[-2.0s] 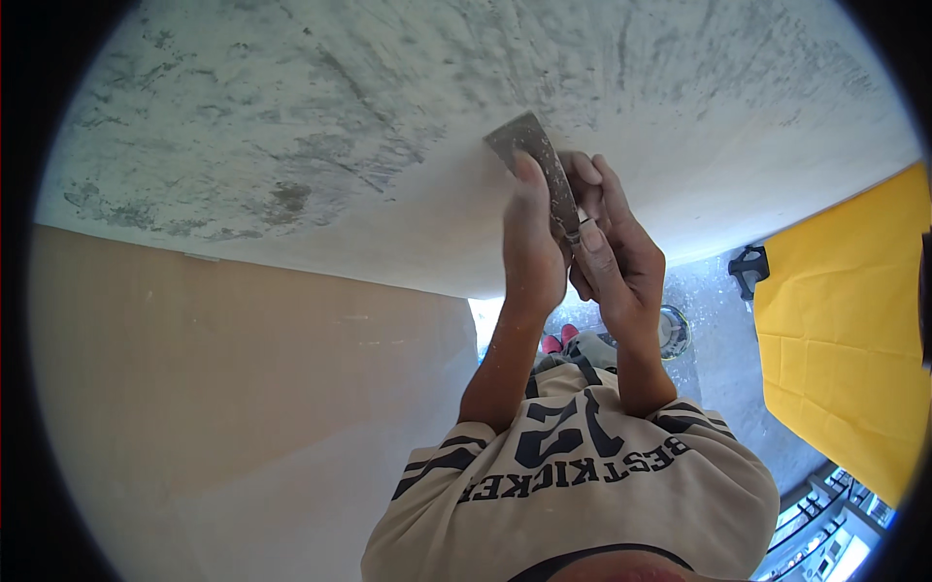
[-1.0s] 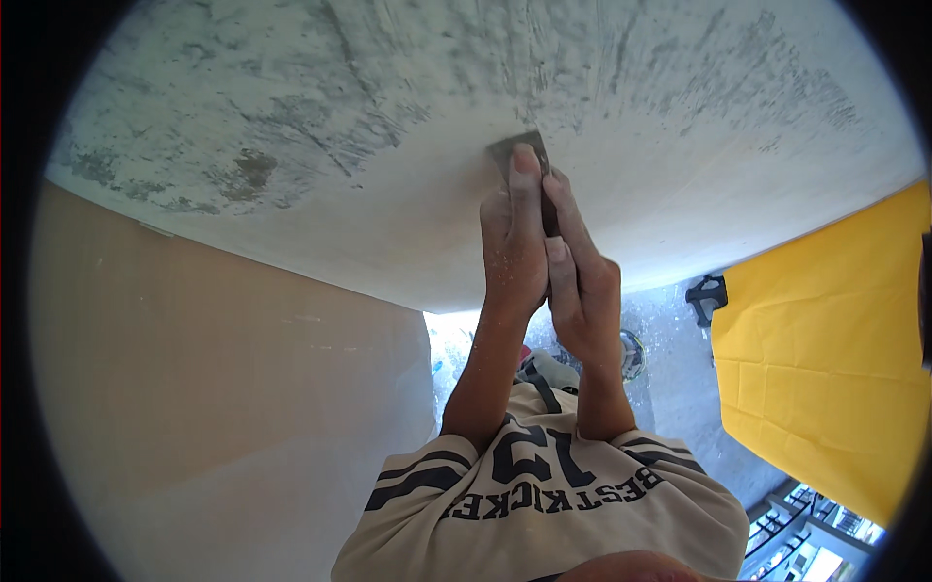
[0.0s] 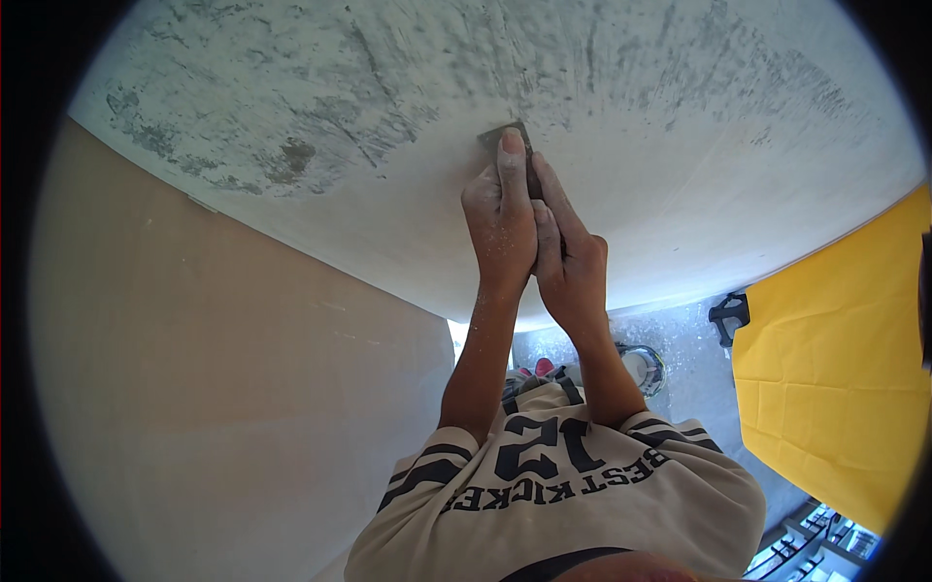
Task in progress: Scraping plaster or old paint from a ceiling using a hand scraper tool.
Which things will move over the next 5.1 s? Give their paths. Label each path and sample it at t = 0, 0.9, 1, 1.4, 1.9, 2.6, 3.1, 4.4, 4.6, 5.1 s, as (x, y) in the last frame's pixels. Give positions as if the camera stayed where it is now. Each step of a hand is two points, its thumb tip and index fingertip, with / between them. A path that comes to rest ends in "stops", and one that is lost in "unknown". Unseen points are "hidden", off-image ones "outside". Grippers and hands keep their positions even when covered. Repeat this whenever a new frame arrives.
metal hand scraper: (530, 178) (524, 220) (529, 205) (535, 209) (547, 203) (552, 171) (549, 166) (553, 199) (546, 202) (539, 199)
left hand: (505, 142)/(532, 197) (474, 178)/(531, 165) (485, 174)/(531, 161) (494, 163)/(536, 182) (506, 160)/(568, 174) (512, 133)/(570, 154) (515, 133)/(567, 152) (515, 162)/(568, 178) (509, 165)/(560, 179) (504, 156)/(554, 172)
right hand: (539, 214)/(539, 166) (547, 251)/(541, 197) (554, 245)/(547, 193) (561, 237)/(538, 197) (561, 234)/(550, 190) (566, 207)/(556, 161) (562, 201)/(553, 160) (568, 236)/(556, 188) (558, 238)/(546, 194) (553, 225)/(544, 177)

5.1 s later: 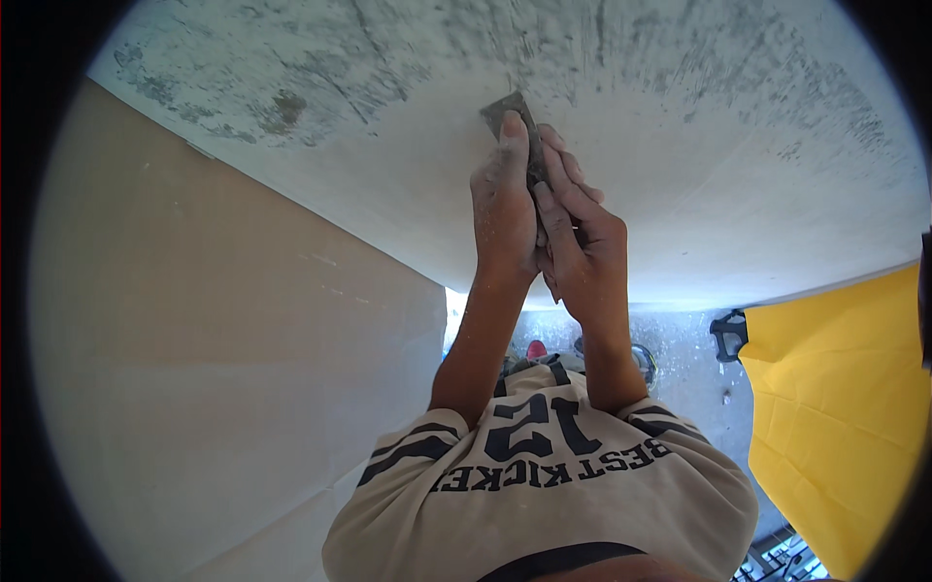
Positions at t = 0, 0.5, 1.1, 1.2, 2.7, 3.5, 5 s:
metal hand scraper: (534, 164) (535, 161) (573, 190) (578, 194) (570, 185) (565, 179) (582, 178)
left hand: (501, 117)/(553, 140) (500, 120)/(551, 140) (516, 134)/(588, 171) (519, 138)/(593, 178) (517, 134)/(588, 187) (515, 132)/(582, 181) (522, 128)/(602, 175)
right hand: (546, 193)/(542, 143) (543, 198)/(537, 154) (596, 247)/(597, 192) (602, 252)/(600, 196) (584, 236)/(592, 191) (576, 231)/(583, 188) (604, 225)/(604, 173)

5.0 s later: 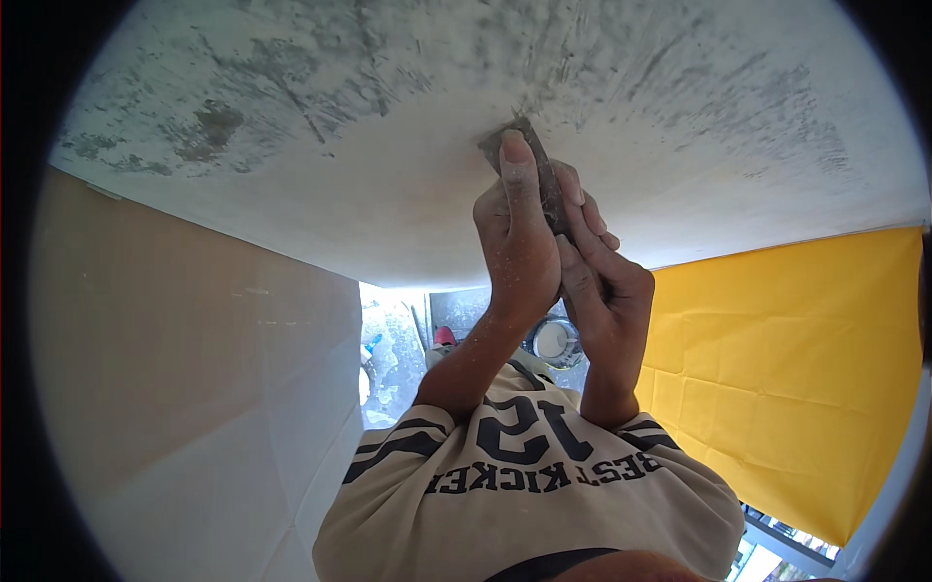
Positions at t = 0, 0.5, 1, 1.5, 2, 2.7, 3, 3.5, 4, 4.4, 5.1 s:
metal hand scraper: (549, 198) (551, 183) (519, 164) (535, 197) (528, 201) (546, 205) (530, 205) (504, 204) (504, 204) (507, 213) (495, 198)
left hand: (500, 144)/(568, 196) (496, 131)/(574, 184) (463, 114)/(541, 174) (489, 146)/(552, 200) (486, 147)/(549, 205) (510, 153)/(565, 209) (488, 152)/(545, 207) (455, 152)/(518, 203) (462, 151)/(522, 206) (460, 161)/(524, 215) (448, 147)/(514, 203)
right hand: (564, 243)/(567, 192) (572, 250)/(575, 197) (540, 235)/(542, 190) (547, 244)/(552, 200) (533, 246)/(540, 203) (554, 253)/(561, 210) (534, 254)/(541, 209) (509, 254)/(516, 208) (505, 251)/(511, 205) (514, 268)/(520, 220) (498, 253)/(506, 207)

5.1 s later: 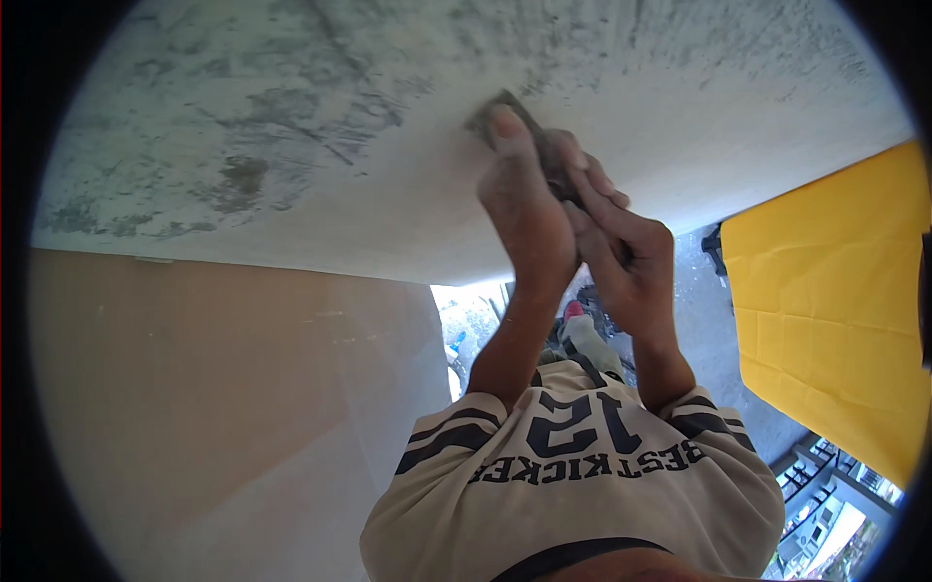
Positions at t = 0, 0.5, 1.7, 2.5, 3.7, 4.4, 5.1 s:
metal hand scraper: (550, 166) (563, 175) (563, 193) (601, 180) (515, 199) (468, 205) (480, 207)
left hand: (486, 129)/(571, 165) (513, 133)/(584, 176) (504, 153)/(581, 195) (527, 121)/(618, 181) (449, 167)/(525, 195) (404, 192)/(481, 203) (416, 191)/(489, 204)
right hand: (571, 222)/(565, 173) (589, 236)/(582, 189) (584, 242)/(580, 199) (611, 234)/(606, 180) (535, 239)/(527, 196) (510, 252)/(495, 214) (515, 245)/(503, 206)

